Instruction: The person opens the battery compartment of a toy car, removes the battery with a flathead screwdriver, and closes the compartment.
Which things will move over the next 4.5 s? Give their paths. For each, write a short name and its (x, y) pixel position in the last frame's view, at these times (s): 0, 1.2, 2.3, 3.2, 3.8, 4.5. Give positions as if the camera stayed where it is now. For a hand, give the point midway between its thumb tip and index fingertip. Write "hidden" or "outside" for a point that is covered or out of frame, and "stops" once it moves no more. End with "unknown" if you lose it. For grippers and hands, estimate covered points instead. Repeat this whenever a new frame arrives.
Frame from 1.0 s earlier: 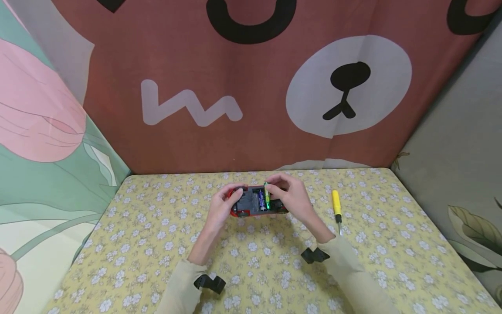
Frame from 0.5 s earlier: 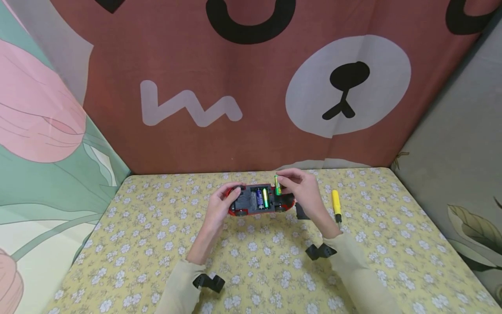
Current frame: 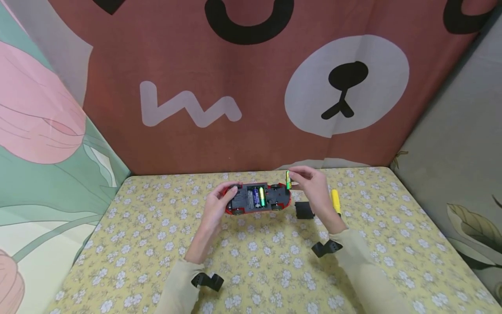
green and yellow battery: (288, 181) (290, 209) (295, 214) stops
right hand: (291, 171) (291, 200) (296, 206) (281, 179) (261, 195) (258, 199)

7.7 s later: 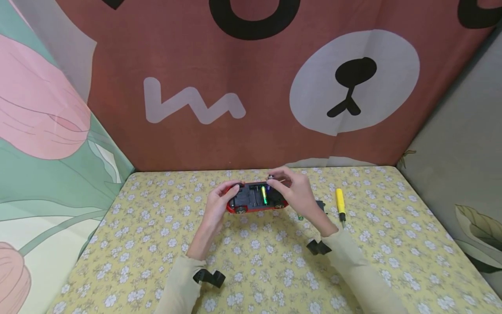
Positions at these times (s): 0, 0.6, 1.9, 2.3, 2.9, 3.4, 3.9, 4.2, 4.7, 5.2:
dark blue battery: (270, 182) (285, 183) (305, 198) (306, 204) (304, 212) stops
right hand: (270, 179) (286, 172) (307, 188) (307, 193) (305, 204) (303, 207) (303, 190) (294, 182) (274, 188) (267, 193)

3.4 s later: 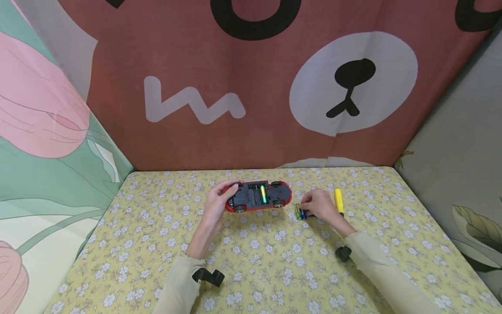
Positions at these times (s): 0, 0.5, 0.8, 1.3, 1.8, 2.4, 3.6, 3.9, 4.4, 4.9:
green and yellow battery: (264, 194) (264, 194) (264, 194) (264, 194) (267, 199) (267, 200) (268, 194) (274, 187) (285, 184) (298, 188)
right hand: (302, 207) (302, 190) (293, 182) (274, 188) (266, 193) (268, 192) (268, 185) (275, 178) (285, 174) (299, 177)

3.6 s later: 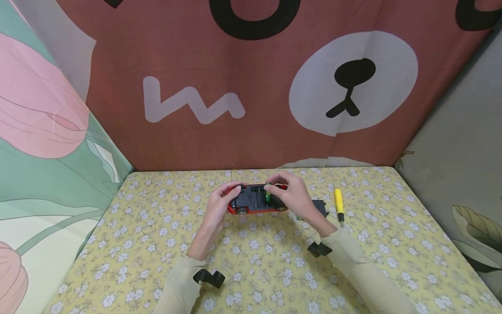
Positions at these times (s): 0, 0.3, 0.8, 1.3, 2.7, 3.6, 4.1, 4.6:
green and yellow battery: (267, 194) (274, 188) (284, 185) (298, 188) (308, 212) stops
right hand: (267, 186) (275, 179) (285, 174) (299, 177) (309, 203) (320, 197) (320, 204) (322, 197)

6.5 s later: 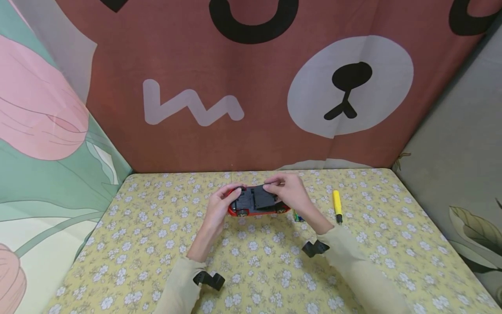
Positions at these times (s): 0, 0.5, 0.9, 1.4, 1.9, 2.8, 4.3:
red toy car: (258, 201) (257, 202) (257, 201) (256, 199) (255, 197) (255, 189) (255, 187)
left hand: (243, 187) (245, 187) (244, 186) (242, 186) (239, 184) (231, 178) (252, 183)

